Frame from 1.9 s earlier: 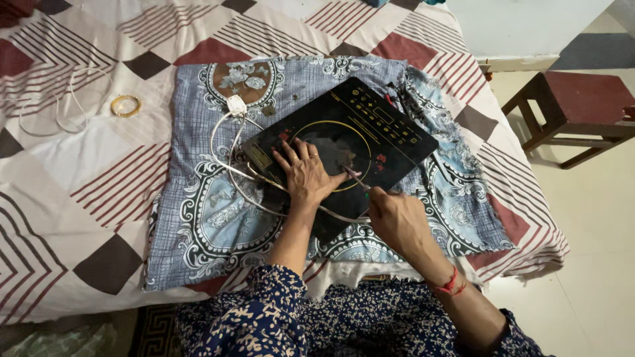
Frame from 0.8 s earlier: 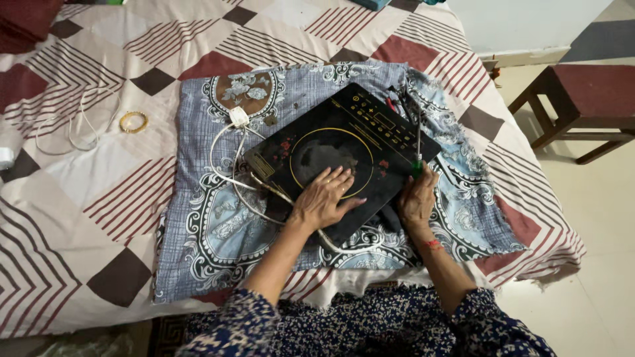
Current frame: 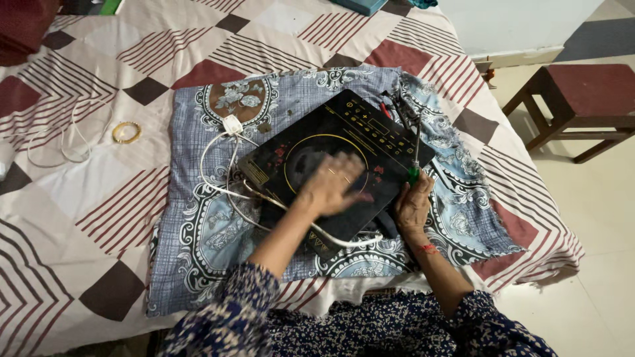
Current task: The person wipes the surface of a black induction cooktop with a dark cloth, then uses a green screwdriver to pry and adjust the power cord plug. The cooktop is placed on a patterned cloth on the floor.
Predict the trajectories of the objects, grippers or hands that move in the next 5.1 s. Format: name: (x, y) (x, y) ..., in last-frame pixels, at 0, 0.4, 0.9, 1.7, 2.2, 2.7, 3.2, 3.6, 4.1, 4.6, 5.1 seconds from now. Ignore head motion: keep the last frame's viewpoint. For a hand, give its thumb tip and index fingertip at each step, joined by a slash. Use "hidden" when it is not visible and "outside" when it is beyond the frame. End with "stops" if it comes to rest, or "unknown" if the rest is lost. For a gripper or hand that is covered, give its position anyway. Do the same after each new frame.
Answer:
left hand: (368, 200)/(358, 161) (372, 194)/(358, 155) (332, 138)/(309, 119) (378, 179)/(363, 142) (318, 145)/(291, 119) (329, 165)/(296, 140) (329, 162)/(309, 137) (393, 207)/(387, 169) (289, 125)/(256, 117) (348, 166)/(329, 143) (280, 126)/(279, 126)

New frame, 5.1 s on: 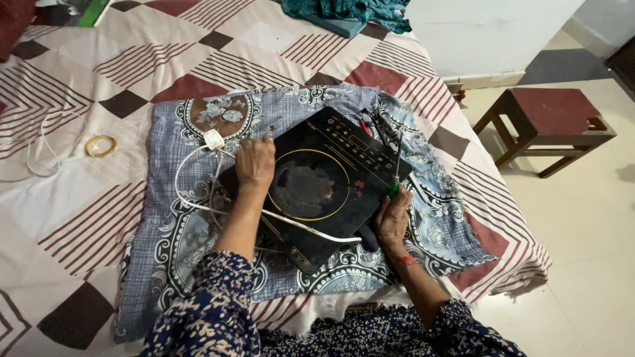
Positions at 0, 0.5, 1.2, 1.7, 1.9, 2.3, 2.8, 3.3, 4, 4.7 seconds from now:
green-handled screwdriver: (395, 181) (396, 182) (430, 181) (412, 195) stops
left hand: (266, 143)/(264, 142) (321, 155)/(315, 135) (366, 215)/(341, 170) (360, 209)/(342, 172) (358, 212)/(336, 170) (363, 213)/(329, 172) (361, 215)/(329, 173) (347, 187)/(324, 167) (331, 179)/(317, 158) (334, 183)/(319, 164)
right hand: (389, 197)/(398, 184) (388, 197)/(398, 185) (423, 189)/(433, 186) (367, 177)/(393, 162) (341, 172)/(365, 150) (312, 147)/(331, 125) (313, 125)/(333, 107) (362, 154)/(386, 138) (328, 229)/(326, 201) (390, 174)/(406, 154)

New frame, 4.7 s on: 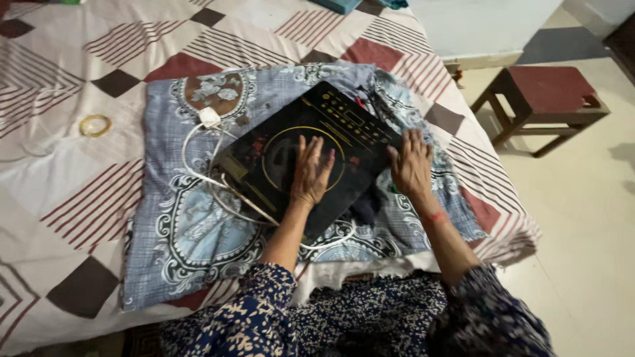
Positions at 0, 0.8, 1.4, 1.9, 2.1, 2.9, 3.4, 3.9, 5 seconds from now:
white power cord with plug: (209, 118) (216, 120) (227, 119) (236, 128) (237, 127) (237, 127) (236, 133) (230, 128) (228, 141)
left hand: (333, 153)/(319, 136) (204, 142)/(196, 147) (204, 99)/(219, 104) (324, 135)/(310, 130) (256, 154)/(224, 144) (224, 157)/(232, 161) (292, 152)/(296, 128) (387, 117)/(360, 96) (190, 130)/(187, 135)
right hand: (389, 145)/(405, 125) (359, 201)/(360, 176) (357, 201)/(358, 175) (357, 200)/(359, 175) (357, 198)/(359, 174) (359, 199)/(360, 174) (358, 201)/(359, 177) (408, 152)/(370, 155) (312, 219)/(311, 187)

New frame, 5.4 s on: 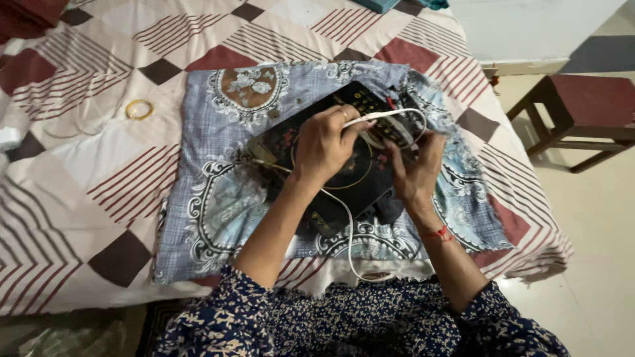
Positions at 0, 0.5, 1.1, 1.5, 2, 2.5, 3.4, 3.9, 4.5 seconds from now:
white power cord with plug: (369, 137) (312, 243) (332, 223) (351, 200) (350, 168) (348, 166) (350, 165) (355, 155) (354, 156)
left hand: (366, 122)/(357, 123) (390, 149)/(384, 159) (339, 202)/(356, 192) (360, 180)/(357, 155) (348, 172)/(339, 147) (324, 149)/(346, 152) (323, 150)/(351, 146) (348, 156)/(350, 150) (358, 167)/(355, 150)
right hand: (386, 148)/(415, 137) (410, 146)/(407, 135) (427, 123)/(424, 125) (422, 150)/(438, 112) (385, 176)/(384, 175) (365, 196)/(369, 196) (352, 179)/(364, 165) (360, 164)/(363, 153) (366, 163)/(368, 169)

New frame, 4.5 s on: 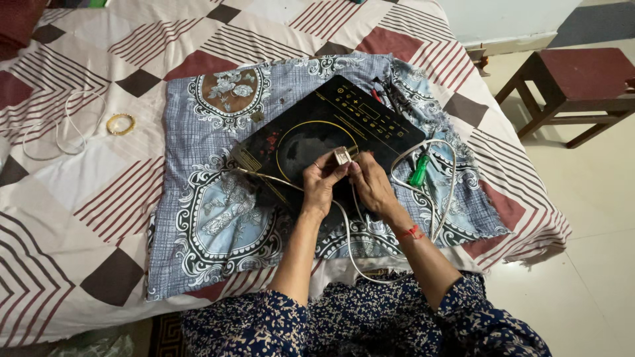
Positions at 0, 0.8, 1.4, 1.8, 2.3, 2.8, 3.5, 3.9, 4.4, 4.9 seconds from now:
green-handled screwdriver: (422, 164) (422, 164) (422, 164) (422, 164) (428, 165) (451, 174) (367, 205) (397, 171) (345, 148) (320, 152)
white power cord with plug: (341, 156) (342, 158) (333, 165) (331, 163) (340, 148) (325, 180) (329, 155) stops
left hand: (346, 167)/(342, 149) (346, 164)/(344, 153) (318, 146)/(338, 145) (319, 140)/(338, 150) (336, 126)/(348, 138) (322, 154)/(332, 168) (319, 128)/(336, 145) (321, 131)/(335, 147) stops
right hand: (354, 163)/(356, 168) (352, 162)/(351, 166) (352, 167)/(356, 168) (375, 162)/(378, 162) (423, 176)/(429, 163) (467, 181)/(465, 167) (366, 241)/(359, 228) (420, 195)/(422, 182) (392, 178)/(395, 166) (382, 175)/(383, 167)

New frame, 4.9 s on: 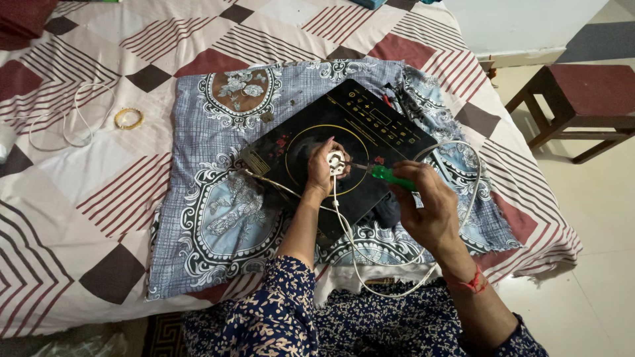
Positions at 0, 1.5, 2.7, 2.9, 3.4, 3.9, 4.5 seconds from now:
right hand: (393, 182)/(395, 175) (381, 179)/(393, 174) (400, 184)/(397, 171) (401, 194)/(388, 176) (391, 191)/(384, 179) (393, 178)/(393, 174) (400, 185)/(404, 185)

